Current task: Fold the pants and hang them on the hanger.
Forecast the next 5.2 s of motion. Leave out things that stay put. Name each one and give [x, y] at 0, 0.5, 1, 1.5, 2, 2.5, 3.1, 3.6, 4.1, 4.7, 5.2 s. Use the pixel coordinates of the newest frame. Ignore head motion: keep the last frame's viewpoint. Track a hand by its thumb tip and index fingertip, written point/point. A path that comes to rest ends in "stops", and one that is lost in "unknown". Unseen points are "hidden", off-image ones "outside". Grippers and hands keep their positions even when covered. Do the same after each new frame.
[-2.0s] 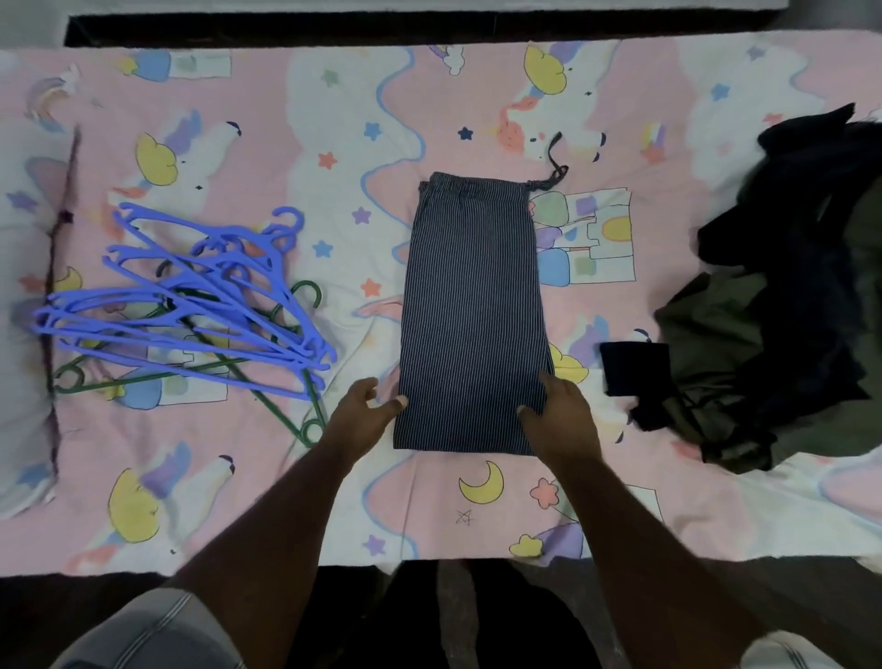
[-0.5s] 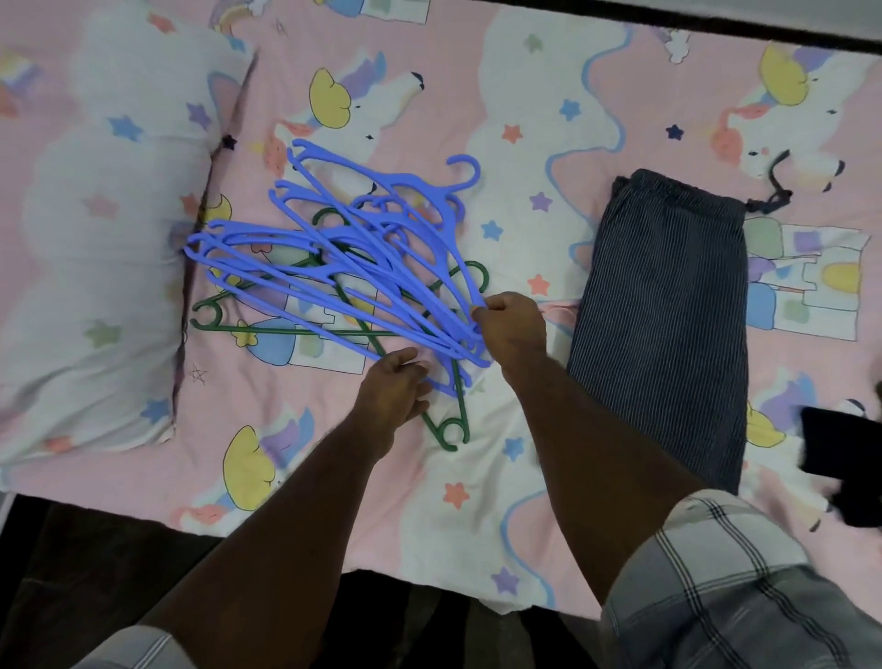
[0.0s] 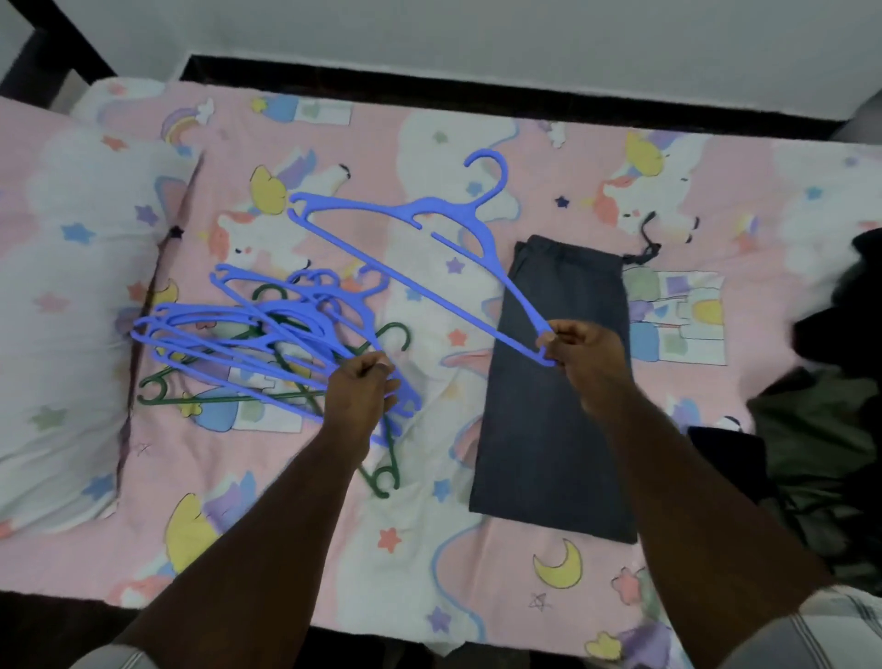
dark pinstriped pants: [554, 393] [554, 393] [554, 393] [554, 393] [565, 370] [563, 372] stops
blue plastic hanger: [448, 223] [614, 218] [578, 214] [569, 220] [573, 218] [573, 216] [575, 218] [580, 225] [583, 229] [574, 226] [571, 228]
left hand: [384, 362]/[390, 359] [529, 324]/[535, 321] [530, 264]/[524, 260] [534, 240]/[521, 234] [555, 241]/[544, 228] [546, 239]/[539, 232] [529, 241]/[530, 234] [527, 204]/[535, 249] [545, 207]/[548, 255] [527, 247]/[529, 252] [513, 219]/[521, 254]
right hand: [543, 338]/[540, 340] [686, 315]/[688, 310] [665, 277]/[660, 271] [657, 265]/[654, 262] [654, 264]/[655, 265] [596, 264]/[605, 249] [605, 273]/[601, 247] [618, 281]/[607, 261] [623, 285]/[616, 274] [600, 285]/[603, 263] [605, 276]/[596, 259]

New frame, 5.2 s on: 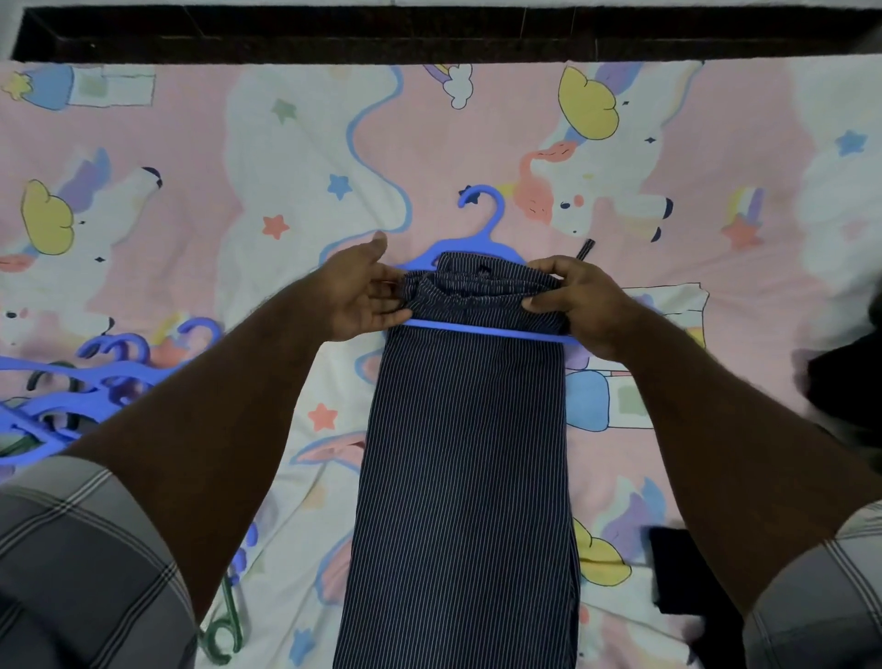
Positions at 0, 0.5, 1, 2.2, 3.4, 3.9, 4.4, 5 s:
dark pinstriped pants: [466, 472] [467, 469] [466, 471] [461, 537] [459, 529] [460, 555] [459, 556] [458, 580]
blue plastic hanger: [469, 247] [467, 249] [467, 256] [476, 396] [463, 395] [457, 427] [457, 419] [455, 462]
left hand: [385, 235]/[411, 282] [418, 331]/[433, 314] [401, 318]/[413, 304] [388, 445]/[395, 461] [394, 443]/[404, 456] [344, 570]/[343, 586] [388, 528]/[379, 523] [358, 559]/[347, 584]
right hand: [528, 311]/[519, 281] [530, 301]/[515, 277] [571, 246]/[525, 275] [567, 477]/[570, 489] [531, 473]/[535, 471] [569, 614]/[602, 596] [514, 551]/[557, 527] [551, 581]/[560, 559]

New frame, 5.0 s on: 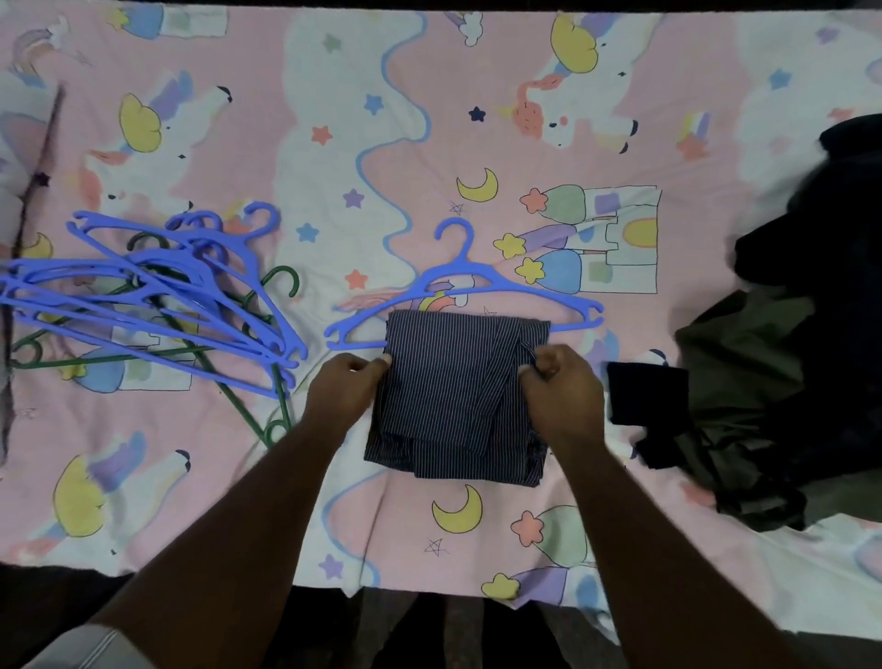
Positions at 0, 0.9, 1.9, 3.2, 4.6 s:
blue plastic hanger: [460, 277] [466, 262] [471, 259] [477, 262] [474, 275]
left hand: [387, 351]/[377, 377] [405, 246]/[412, 239] [359, 297]/[370, 309] [410, 348]/[398, 349] [379, 372]/[397, 404]
right hand: [527, 365]/[535, 357] [528, 282]/[525, 281] [550, 293]/[547, 288] [567, 310]/[569, 297] [530, 430]/[518, 434]

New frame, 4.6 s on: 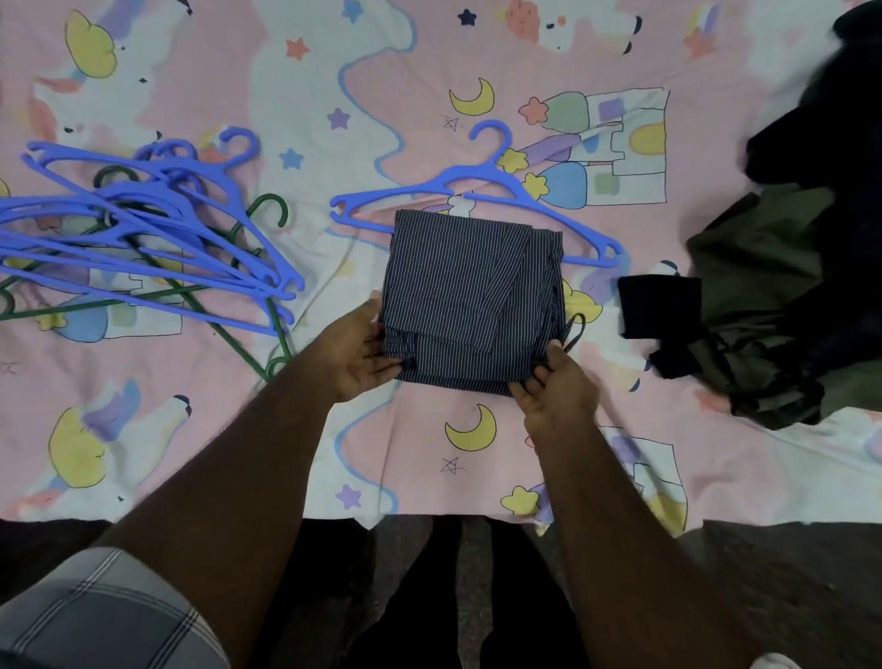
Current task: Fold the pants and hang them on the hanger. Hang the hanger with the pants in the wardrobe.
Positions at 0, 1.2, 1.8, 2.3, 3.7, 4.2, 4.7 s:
dark pinstriped pants: [471, 303] [472, 318] [475, 317] [485, 226] hidden hidden hidden
blue plastic hanger: [478, 182] [473, 189] [466, 168] [434, 75] hidden hidden hidden
left hand: [384, 294]/[404, 331] [379, 233]/[388, 233] [433, 187]/[448, 204] [382, 133]/[408, 142] unknown
right hand: [543, 346]/[531, 353] [576, 244]/[584, 230] [537, 197]/[539, 191] [551, 104]/[547, 83] unknown

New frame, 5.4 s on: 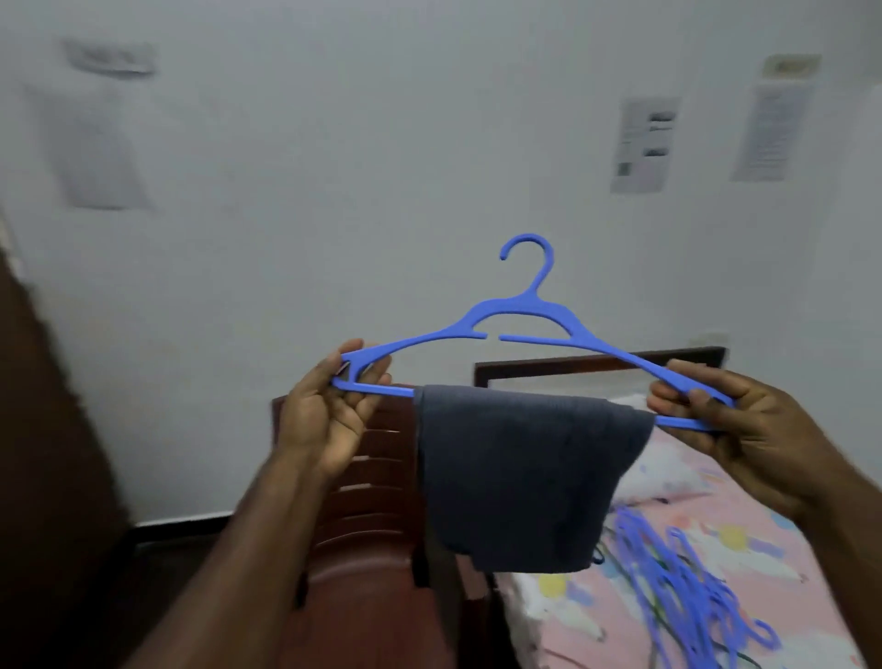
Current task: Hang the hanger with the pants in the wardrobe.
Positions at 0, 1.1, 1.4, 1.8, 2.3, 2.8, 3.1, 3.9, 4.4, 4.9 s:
dark pinstriped pants: [524, 476] outside outside hidden hidden outside outside hidden hidden hidden
blue plastic hanger: [524, 316] outside hidden hidden hidden hidden hidden hidden hidden hidden
left hand: [345, 358]/[368, 348] outside unknown
right hand: [697, 394]/[671, 366] [185, 441]/[120, 429] outside outside outside outside outside unknown

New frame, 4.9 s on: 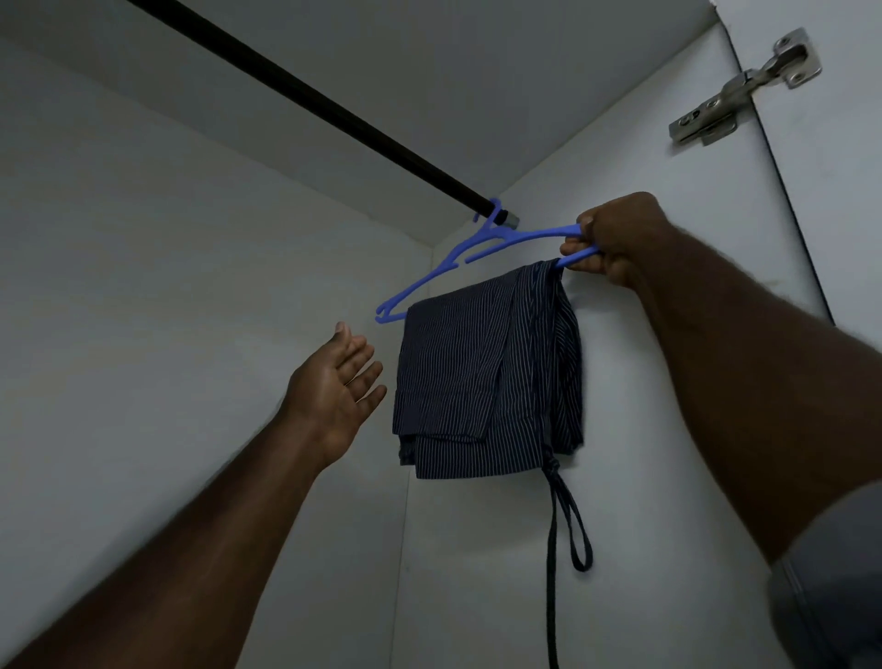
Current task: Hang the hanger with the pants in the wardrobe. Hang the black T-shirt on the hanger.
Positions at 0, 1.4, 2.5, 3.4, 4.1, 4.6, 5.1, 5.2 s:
dark pinstriped pants: [487, 375] [477, 392] hidden hidden hidden hidden hidden hidden
blue plastic hanger: [487, 239] [469, 242] hidden hidden hidden hidden hidden hidden
left hand: [348, 326]/[367, 341] [494, 523]/[428, 427] unknown
right hand: [588, 220]/[576, 232] [572, 548]/[588, 408] unknown

